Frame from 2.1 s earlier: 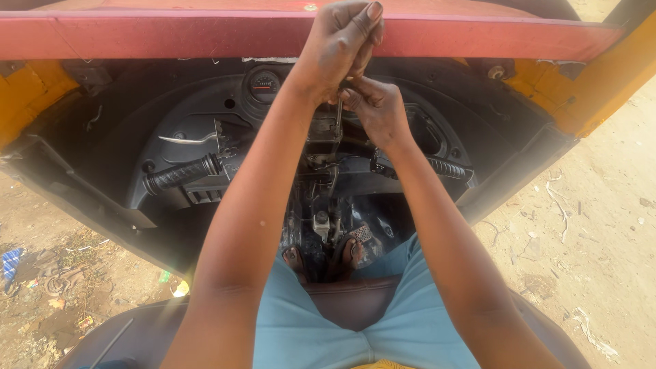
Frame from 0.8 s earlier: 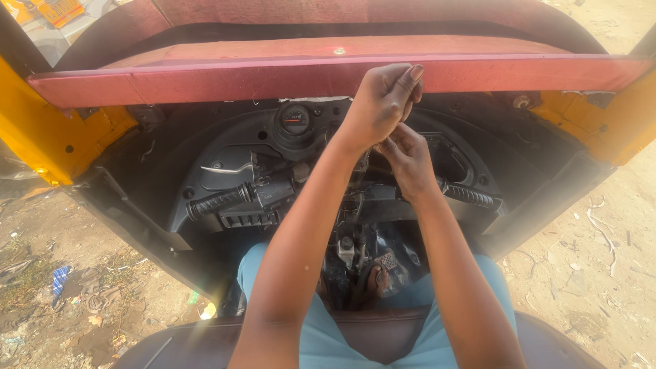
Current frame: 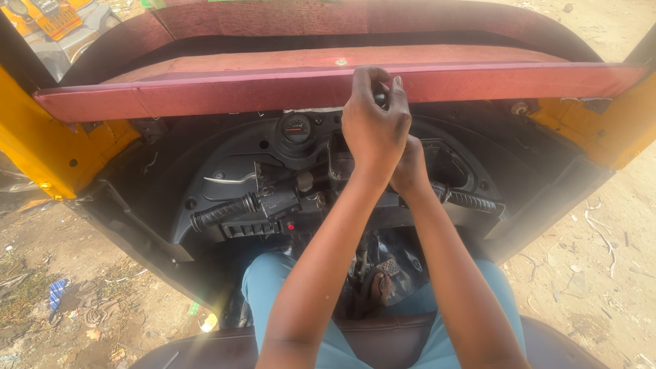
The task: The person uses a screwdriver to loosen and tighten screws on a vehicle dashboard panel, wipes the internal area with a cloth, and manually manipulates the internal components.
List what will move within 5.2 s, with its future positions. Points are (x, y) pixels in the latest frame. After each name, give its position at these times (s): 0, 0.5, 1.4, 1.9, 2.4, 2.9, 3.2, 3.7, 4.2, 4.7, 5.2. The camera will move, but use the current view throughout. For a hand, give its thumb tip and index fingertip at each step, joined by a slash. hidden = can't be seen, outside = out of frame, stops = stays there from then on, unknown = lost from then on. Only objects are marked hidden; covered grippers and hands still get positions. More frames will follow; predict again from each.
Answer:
screwdriver with metal shaft: (380, 105) (383, 123) (388, 156) (379, 151) (371, 145) (374, 148) (376, 149) (378, 141) (373, 135) hidden hidden
left hand: (398, 81)/(388, 82) (399, 67)/(401, 72) (431, 89)/(436, 80) (416, 60)/(410, 70) (413, 90)/(418, 108) (430, 93)/(406, 81) (419, 74)/(413, 90) (404, 64)/(415, 90) (409, 77)/(407, 111) (410, 59)/(405, 81) (400, 53)/(390, 85)
right hand: (371, 148)/(373, 142) (374, 148)/(374, 147) (384, 140)/(376, 140) (374, 141)/(368, 128) (372, 141)/(364, 129) (383, 129)/(378, 126) (377, 138)/(373, 136) (372, 136)/(366, 131) (373, 133)/(373, 122) (374, 132)/(380, 127) (365, 138)/(352, 129)

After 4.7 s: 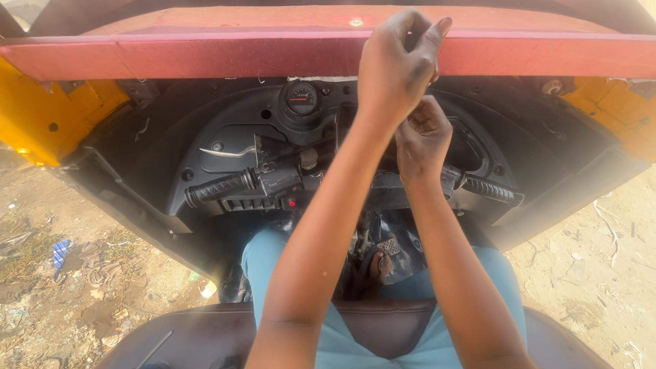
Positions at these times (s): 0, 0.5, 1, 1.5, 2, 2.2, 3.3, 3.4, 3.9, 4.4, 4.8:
screwdriver with metal shaft: hidden hidden hidden (402, 131) hidden hidden hidden hidden (392, 118) (410, 119) (425, 119)
left hand: (446, 20)/(435, 48) (434, 11)/(417, 53) (468, 41)/(430, 71) (484, 62)/(448, 90) (415, 11)/(411, 32) (411, 13)/(413, 41) (454, 18)/(448, 55) (461, 21)/(449, 62) (469, 50)/(453, 86) outside (503, 12)/(500, 36)
right hand: (389, 110)/(397, 103) (382, 119)/(366, 106) (381, 109)/(386, 114) (406, 119)/(390, 114) (371, 108)/(369, 108) (373, 115)/(370, 112) (395, 114)/(394, 114) (395, 112)/(393, 108) (390, 116)/(384, 110) (383, 108)/(381, 107) (411, 109)/(408, 107)

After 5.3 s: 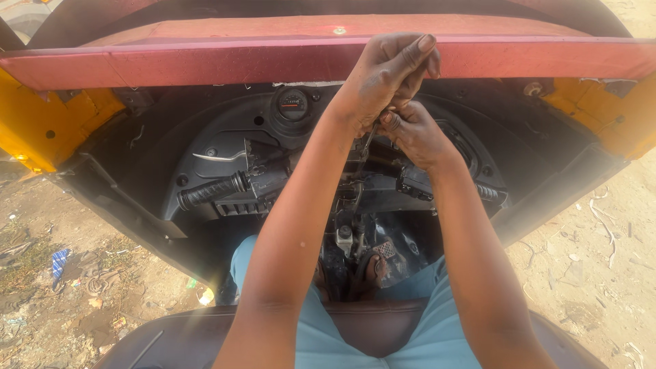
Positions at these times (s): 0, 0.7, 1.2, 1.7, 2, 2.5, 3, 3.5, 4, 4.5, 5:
screwdriver with metal shaft: (379, 118) (373, 129) (383, 135) (378, 118) hidden hidden hidden (365, 114) hidden hidden hidden
left hand: (429, 40)/(431, 77) (426, 62)/(431, 95) (452, 51)/(446, 53) (442, 46)/(457, 59) (401, 41)/(405, 36) (409, 22)/(410, 58) (405, 21)/(408, 63) (407, 41)/(406, 85) (418, 32)/(416, 60) (437, 45)/(436, 80) (440, 45)/(434, 76)
right hand: (384, 116)/(366, 114) (372, 118)/(364, 111) (379, 145)/(380, 126) (374, 121)/(370, 119) (362, 131)/(367, 129) (370, 124)/(369, 120) (371, 115)/(375, 118) (369, 118)/(363, 105) (376, 121)/(374, 117) (375, 127)/(371, 121) (377, 122)/(371, 107)

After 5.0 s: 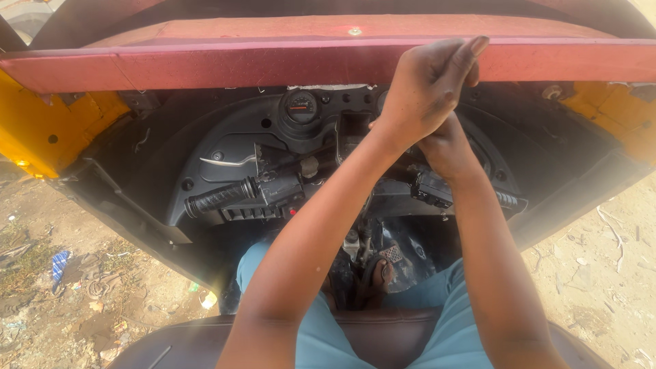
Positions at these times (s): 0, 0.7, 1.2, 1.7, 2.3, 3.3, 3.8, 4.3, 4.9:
screwdriver with metal shaft: hidden (408, 126) (390, 124) (405, 59) hidden (387, 132) (384, 124) hidden hidden
left hand: (481, 44)/(469, 77) (473, 57)/(451, 97) (473, 49)/(457, 81) (423, 26)/(418, 34) (451, 26)/(457, 47) (444, 51)/(454, 77) (435, 60)/(433, 91) (439, 35)/(432, 45) (461, 26)/(455, 59)
right hand: (402, 126)/(394, 110) (398, 118)/(398, 103) (390, 122)/(380, 117) (387, 129)/(386, 123) (396, 126)/(385, 122) (385, 121)/(377, 119) (378, 130)/(370, 121) (387, 126)/(377, 122) (395, 124)/(391, 118)

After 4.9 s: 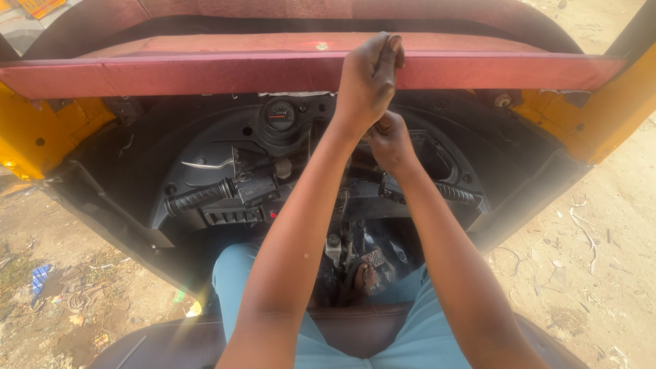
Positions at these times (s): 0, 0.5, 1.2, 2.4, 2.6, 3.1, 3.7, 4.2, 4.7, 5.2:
screwdriver with metal shaft: hidden (368, 118) hidden (343, 110) (348, 110) (358, 55) (354, 94) (352, 123) (355, 124) (375, 112)
left hand: (394, 37)/(395, 64) (393, 47)/(398, 76) (395, 42)/(390, 48) (369, 32)/(364, 67) (371, 30)/(378, 51) (369, 29)/(372, 34) (384, 32)/(398, 33) (384, 44)/(400, 58) (404, 58)/(414, 83) (430, 46)/(438, 73)
right hand: (356, 123)/(353, 118) (357, 127)/(357, 117) (356, 117)/(353, 114) (342, 115)/(336, 107) (353, 116)/(340, 109) (350, 117)/(350, 109) (356, 123)/(347, 106) (364, 118)/(352, 109) (356, 120)/(350, 106) (375, 106)/(372, 105)

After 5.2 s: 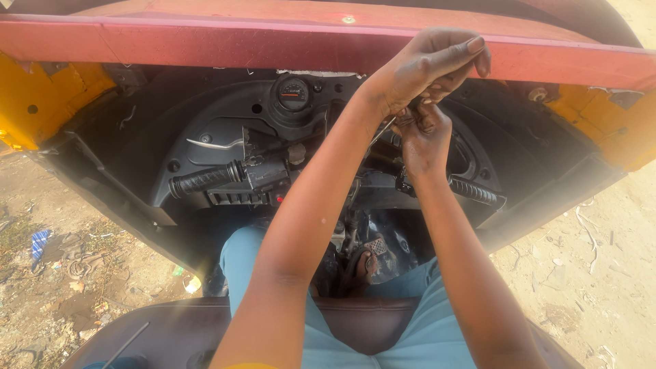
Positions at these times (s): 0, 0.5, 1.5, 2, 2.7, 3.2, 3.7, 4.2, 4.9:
screwdriver with metal shaft: (402, 113) (391, 122) (376, 125) (362, 103) (331, 107) (330, 111) (333, 110) (332, 112) (352, 102)
left hand: (477, 44)/(480, 74) (451, 34)/(459, 38) (419, 26)/(435, 35) outside/(417, 0) outside (339, 4)/outside (343, 6)/outside outside outside
right hand: (400, 106)/(397, 104) (388, 112)/(384, 106) (381, 115)/(373, 107) (364, 96)/(355, 86) (331, 97)/(322, 79) (329, 100)/(321, 83) (329, 100)/(327, 89) (327, 107)/(319, 88) (326, 108)/(331, 85)

